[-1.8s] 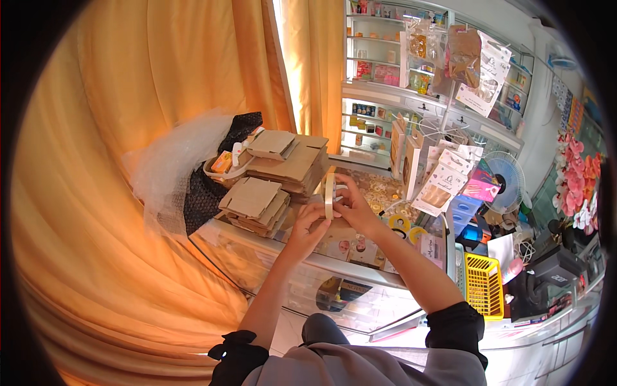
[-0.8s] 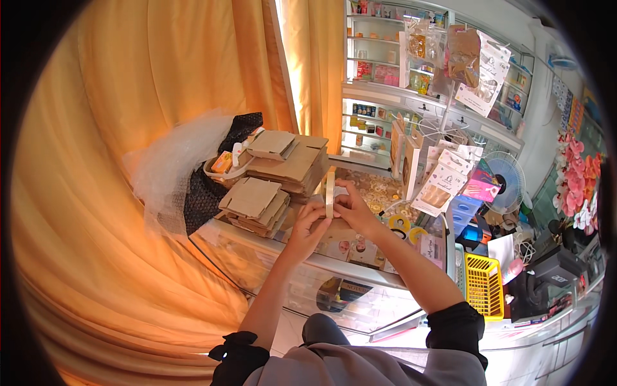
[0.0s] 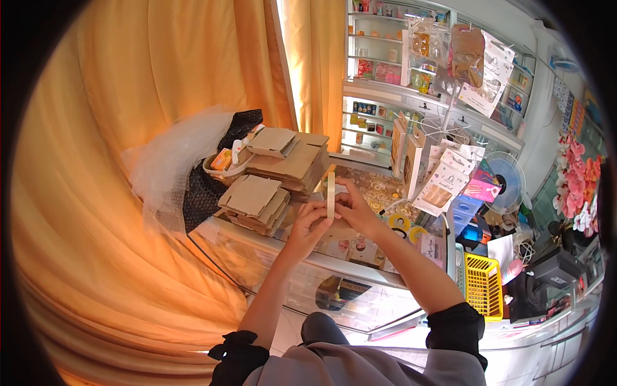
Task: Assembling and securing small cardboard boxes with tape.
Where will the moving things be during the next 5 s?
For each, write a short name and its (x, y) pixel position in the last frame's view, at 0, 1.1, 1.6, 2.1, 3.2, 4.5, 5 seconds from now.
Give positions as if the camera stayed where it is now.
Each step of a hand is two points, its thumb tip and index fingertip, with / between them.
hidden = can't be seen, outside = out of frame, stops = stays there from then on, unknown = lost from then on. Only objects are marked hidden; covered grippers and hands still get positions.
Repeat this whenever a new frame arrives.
left hand: (331, 222)/(337, 217) (329, 221)/(336, 216) (331, 224)/(337, 218) (333, 225)/(337, 218) (329, 224)/(337, 218) (326, 225)/(320, 220) (326, 227)/(320, 224)

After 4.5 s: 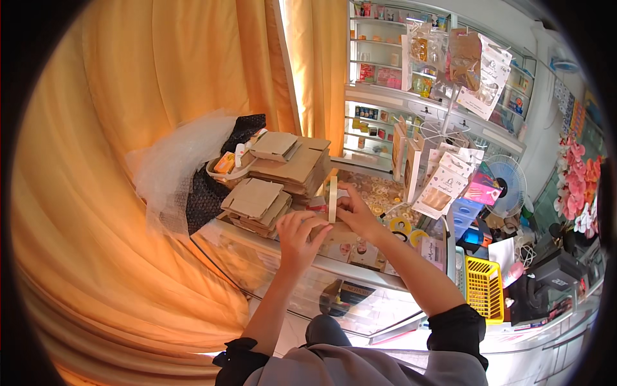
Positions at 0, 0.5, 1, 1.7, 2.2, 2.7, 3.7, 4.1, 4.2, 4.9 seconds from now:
left hand: (327, 227)/(321, 223) (326, 229)/(321, 226) (326, 224)/(331, 227) (325, 227)/(328, 228) (322, 228)/(324, 228) (324, 228)/(324, 227) (324, 236)/(325, 233) (323, 236)/(324, 235) (323, 235)/(325, 235) (320, 242)/(307, 239)
right hand: (330, 209)/(332, 188) (329, 210)/(332, 187) (329, 209)/(332, 188) (329, 209)/(334, 187) (332, 206)/(338, 186) (333, 205)/(340, 184) (333, 204)/(337, 205) (337, 201)/(338, 198) stops

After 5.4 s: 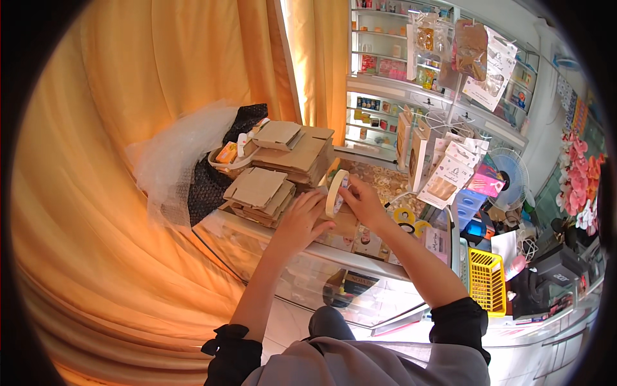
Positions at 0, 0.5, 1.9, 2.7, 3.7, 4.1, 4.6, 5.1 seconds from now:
roll of clear tape: (337, 192) (337, 192) (332, 186) (320, 190) (338, 182) stops
right hand: (338, 191)/(340, 186) (337, 192)/(340, 187) (346, 180)/(347, 164) (326, 211)/(329, 205) (339, 207)/(342, 199) (336, 199)/(342, 196) (335, 199)/(340, 196) (336, 198)/(337, 191)

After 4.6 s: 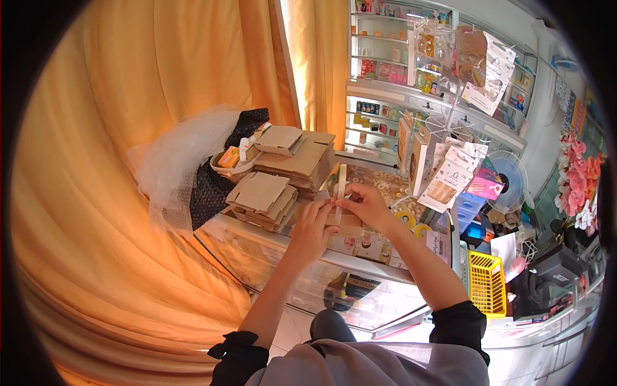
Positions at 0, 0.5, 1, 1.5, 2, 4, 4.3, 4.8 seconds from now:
left hand: (337, 227)/(333, 204) (337, 228)/(332, 207) (334, 228)/(330, 217) (335, 228)/(331, 216) (334, 231)/(331, 217) (337, 226)/(329, 212) (338, 226)/(329, 211) (340, 229)/(337, 212)
right hand: (337, 204)/(342, 201) (338, 203)/(339, 196) (339, 202)/(341, 195) (338, 202)/(341, 190) (340, 200)/(350, 180) (336, 217)/(345, 202) (336, 219)/(344, 203) (352, 207)/(355, 198)

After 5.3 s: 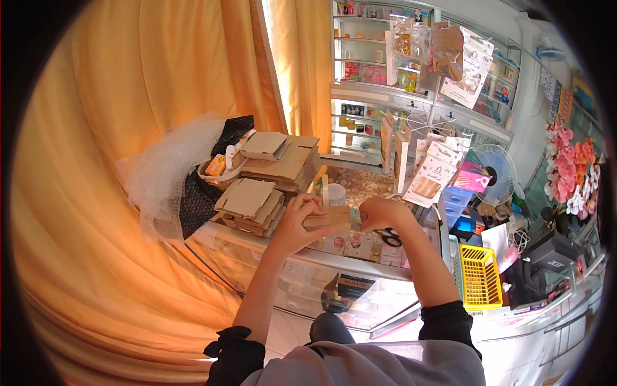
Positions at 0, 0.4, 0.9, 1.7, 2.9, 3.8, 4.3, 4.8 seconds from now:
black-handled scissors: (383, 229) (376, 222) (373, 206) (360, 192) (364, 190) (354, 189) (367, 206) (365, 211)
left hand: (328, 230)/(322, 214) (329, 229)/(321, 214) (330, 229)/(321, 215) (324, 214)/(322, 208) (325, 215)/(326, 203) stops
right hand: (364, 233)/(369, 224) (365, 211)/(369, 207) (357, 187)/(362, 186) (350, 186)/(354, 170) (361, 195)/(349, 185) (355, 207)/(345, 193) (376, 219)/(374, 208) (380, 223)/(374, 213)

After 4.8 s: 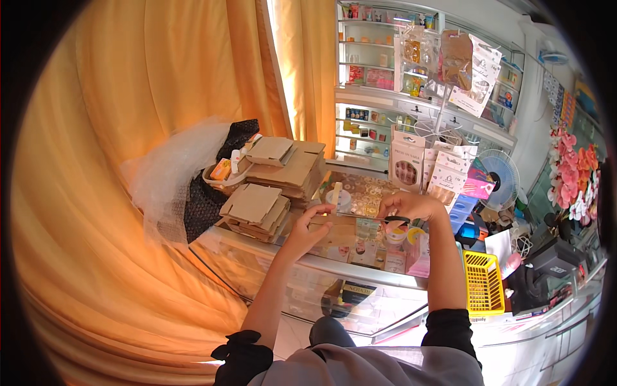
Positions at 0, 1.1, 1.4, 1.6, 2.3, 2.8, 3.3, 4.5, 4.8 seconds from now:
black-handled scissors: (371, 218) (366, 217) (367, 218) (365, 219) (367, 222) (364, 224) (358, 225) (362, 232) (362, 232)
right hand: (385, 230)/(379, 220) (381, 231)/(374, 220) (380, 231)/(373, 220) (378, 233)/(370, 220) (381, 238)/(376, 223) (376, 241)/(382, 227) (369, 239)/(375, 227) (340, 206)/(338, 206) (337, 208)/(336, 203)

